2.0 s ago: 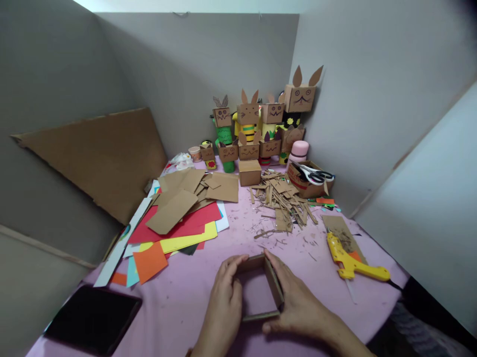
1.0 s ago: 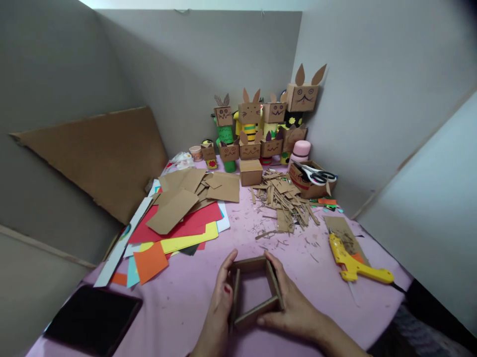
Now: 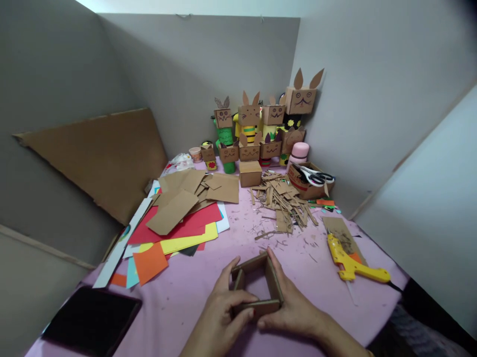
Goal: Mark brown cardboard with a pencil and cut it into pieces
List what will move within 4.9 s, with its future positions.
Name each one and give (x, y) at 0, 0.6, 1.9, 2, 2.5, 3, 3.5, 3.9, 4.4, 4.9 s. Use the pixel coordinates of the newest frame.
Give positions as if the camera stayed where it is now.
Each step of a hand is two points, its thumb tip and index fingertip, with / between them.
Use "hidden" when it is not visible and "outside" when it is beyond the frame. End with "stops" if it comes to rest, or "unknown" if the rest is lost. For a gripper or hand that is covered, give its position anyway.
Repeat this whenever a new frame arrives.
brown cardboard square: (238, 284) (237, 281) (229, 310) (230, 308) (234, 298) (223, 308) (228, 292) (231, 284) stops
brown cardboard square: (261, 307) (259, 304) (254, 312) (253, 312) (252, 314) (252, 314) (252, 310) (254, 310) (256, 307) (257, 311)
left hand: (253, 310)/(262, 308) (252, 307)/(259, 306) outside/(247, 282) unknown
right hand: (259, 336)/(268, 251) (260, 327)/(258, 264) (266, 305)/(258, 275) (266, 304)/(258, 274) (266, 304)/(258, 272) (265, 303)/(257, 272) (266, 302)/(258, 272) (266, 304)/(257, 273) (263, 299)/(265, 253) (267, 294)/(265, 253)

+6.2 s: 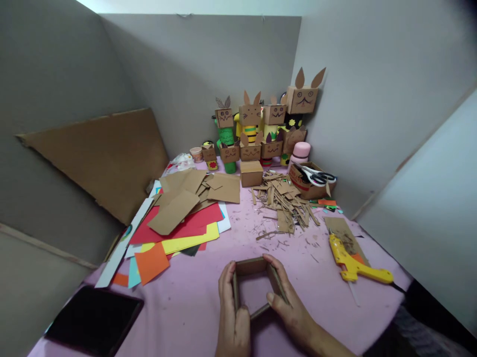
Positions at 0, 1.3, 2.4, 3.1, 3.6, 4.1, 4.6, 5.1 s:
brown cardboard square: (236, 291) (238, 277) (238, 280) (238, 278) (246, 308) (239, 298) (226, 276) (215, 271)
brown cardboard square: (276, 284) (278, 281) (277, 279) (278, 282) (295, 297) (289, 291) (280, 269) (285, 260)
brown cardboard square: (250, 266) (252, 262) (251, 252) (251, 261) (262, 272) (257, 268) (245, 248) (245, 248)
brown cardboard square: (259, 311) (259, 309) (260, 304) (260, 310) (269, 317) (264, 313) (254, 292) (254, 292)
left hand: (238, 303)/(232, 268) (233, 289)/(232, 262) (232, 289)/(234, 262) (233, 286)/(231, 260) (244, 312)/(245, 277) (240, 301)/(233, 262) (218, 258)/(226, 247) (203, 250)/(200, 248)
right hand: (268, 293)/(266, 259) (270, 286)/(272, 254) (271, 286)/(272, 257) (271, 289)/(271, 257) (288, 313)/(289, 271) (282, 301)/(281, 264) (284, 252)/(275, 244) (289, 243)/(285, 249)

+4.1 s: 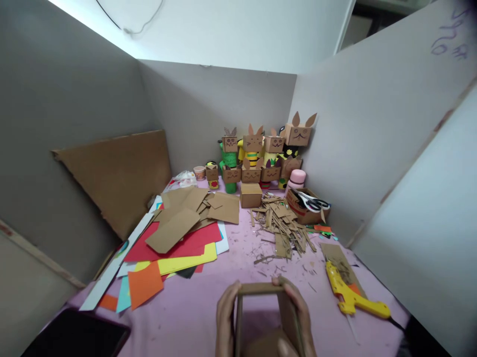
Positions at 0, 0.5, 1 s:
brown cardboard square: (238, 325) (225, 301) (213, 294)
brown cardboard square: (290, 319) (280, 297) (285, 287)
brown cardboard square: (260, 289) (249, 268) (249, 268)
brown cardboard square: (264, 345) (254, 319) (254, 319)
left hand: (241, 327)/(234, 285) (219, 280)/(225, 269) (204, 270)/(200, 268)
right hand: (282, 332)/(281, 290) (284, 278)/(274, 269) (289, 269)/(285, 275)

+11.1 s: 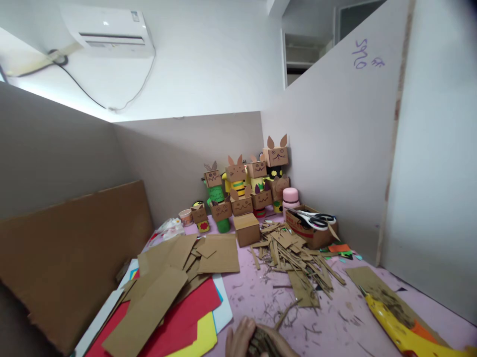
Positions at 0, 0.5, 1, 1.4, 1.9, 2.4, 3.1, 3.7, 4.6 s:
brown cardboard square: hidden (243, 349) outside (270, 322) (277, 305) (271, 313) (277, 309) (277, 314) (278, 318)

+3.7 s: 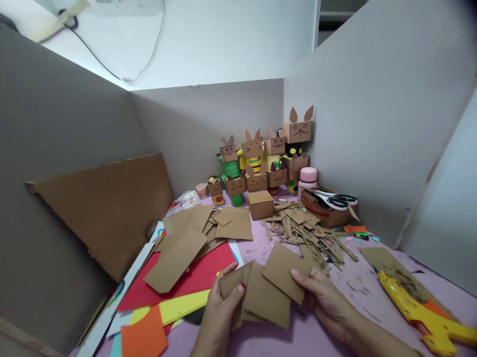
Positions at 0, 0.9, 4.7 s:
black and white scissors: (334, 199) (334, 199) (341, 185)
left hand: (245, 281)/(234, 265) (216, 266)/(208, 255) unknown
right hand: (291, 269)/(284, 257) (293, 273)/(290, 267) (351, 180)/(354, 180)

